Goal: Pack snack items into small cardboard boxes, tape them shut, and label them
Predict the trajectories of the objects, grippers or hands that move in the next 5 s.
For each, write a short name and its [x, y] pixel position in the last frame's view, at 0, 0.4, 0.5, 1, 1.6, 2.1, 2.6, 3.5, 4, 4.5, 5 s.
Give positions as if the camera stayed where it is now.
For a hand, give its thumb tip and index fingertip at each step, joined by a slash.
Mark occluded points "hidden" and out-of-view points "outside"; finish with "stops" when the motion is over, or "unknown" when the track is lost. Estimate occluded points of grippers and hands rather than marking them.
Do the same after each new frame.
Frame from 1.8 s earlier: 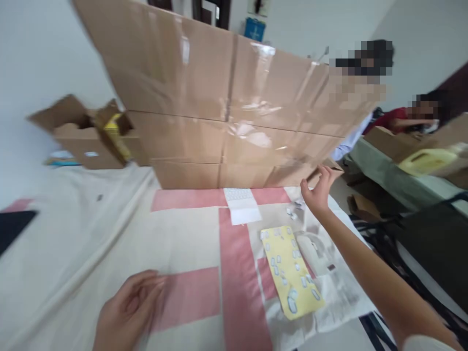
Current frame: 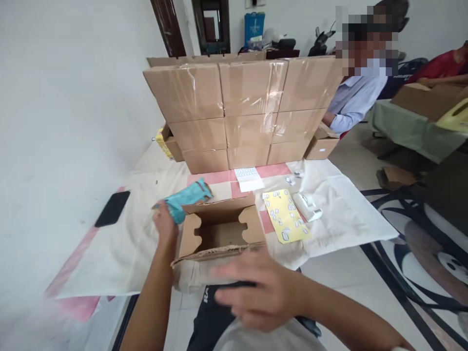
blue and yellow snack packet: [186, 199] [163, 239] [209, 231] [232, 244] [224, 235] hidden hidden hidden hidden hidden hidden
left hand: [162, 197]/[177, 203] [97, 232]/[145, 215] [167, 215]/[182, 214] [215, 235]/[218, 230] [190, 222]/[204, 225] [211, 245]/[215, 217] [231, 237]/[226, 215] stops
right hand: [235, 307]/[213, 295] [264, 252]/[252, 252] [265, 253]/[254, 255] [269, 269]/[253, 248] [250, 250]/[241, 221] [250, 221]/[253, 200] [325, 203]/[323, 202] [307, 202]/[319, 205] [315, 207]/[332, 217] [314, 212]/[327, 222] [315, 212]/[330, 224]

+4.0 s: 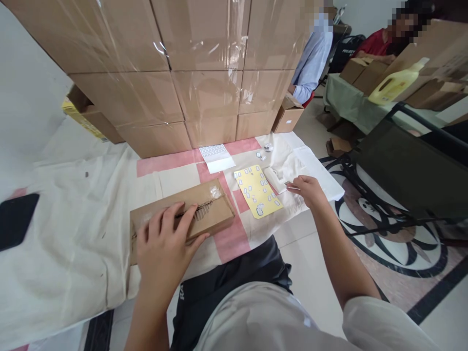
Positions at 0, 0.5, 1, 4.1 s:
right hand: [287, 180]/[302, 187] [285, 185]/[297, 192] [287, 184]/[299, 194] [295, 184]/[291, 185]

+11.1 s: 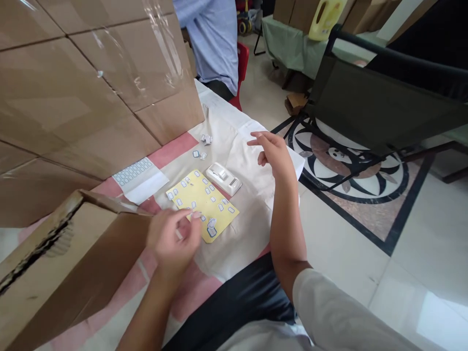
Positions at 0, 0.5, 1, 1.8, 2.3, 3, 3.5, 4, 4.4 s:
left hand: [191, 217]/[189, 215] [228, 175]/[221, 159] [226, 172]/[221, 161] [224, 170]/[219, 161] [224, 169]/[219, 161] [224, 168]/[219, 161] [214, 165]/[217, 163] [209, 162]/[217, 171] [208, 161]/[218, 171]
right hand: [258, 135]/[249, 137] [254, 155]/[249, 159] [250, 158]/[248, 165] [245, 176]/[251, 185] [244, 184]/[249, 190] [241, 183]/[246, 187] [237, 185]/[232, 182] [234, 187]/[228, 189] [235, 187]/[231, 190]

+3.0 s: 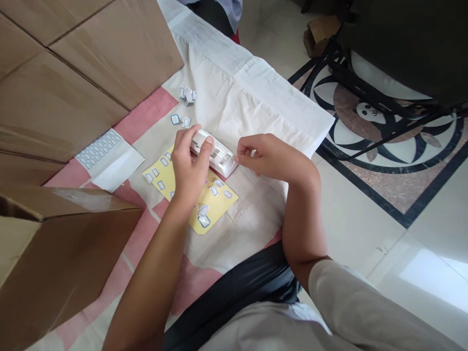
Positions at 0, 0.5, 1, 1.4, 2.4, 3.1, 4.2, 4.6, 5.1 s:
left hand: [211, 138]/[205, 127] [196, 133]/[203, 130] [188, 129]/[205, 142] [186, 128]/[205, 142] [193, 132]/[206, 141] [193, 132]/[206, 139] [218, 152]/[212, 133] [214, 152]/[208, 128] [197, 142]/[209, 128]
right hand: [238, 159]/[245, 165] [232, 163]/[224, 159] [227, 167]/[219, 169] [229, 167]/[223, 170] [204, 160]/[213, 155] [195, 141]/[213, 154] [211, 159]/[214, 154] [208, 159]/[215, 154] [208, 162]/[214, 152]

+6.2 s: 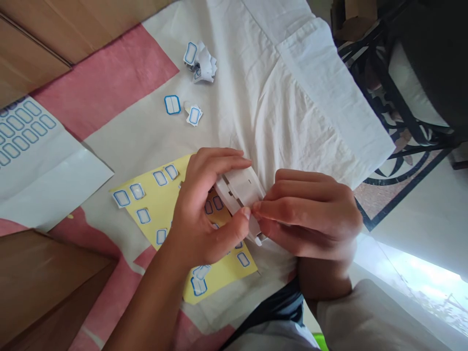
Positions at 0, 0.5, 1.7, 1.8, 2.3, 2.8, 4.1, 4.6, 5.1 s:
white tape dispenser: [243, 199] [244, 199] [248, 203] [250, 204] [251, 206] [253, 207] [259, 214] [249, 201] [252, 203]
left hand: [254, 207]/[252, 165] [252, 208]/[251, 164] [232, 170]/[239, 172] [239, 172]/[240, 172] [241, 165]/[237, 181] [239, 177]/[241, 179] [246, 196]/[253, 179] [229, 195]/[222, 195] [227, 190]/[222, 197]
right hand: [257, 223]/[265, 229] [263, 211]/[261, 218] [251, 214]/[259, 205] [253, 214]/[258, 205] [254, 214]/[260, 205] [254, 211]/[261, 208] [250, 217]/[260, 201] [248, 207]/[248, 206] [247, 207]/[248, 205]

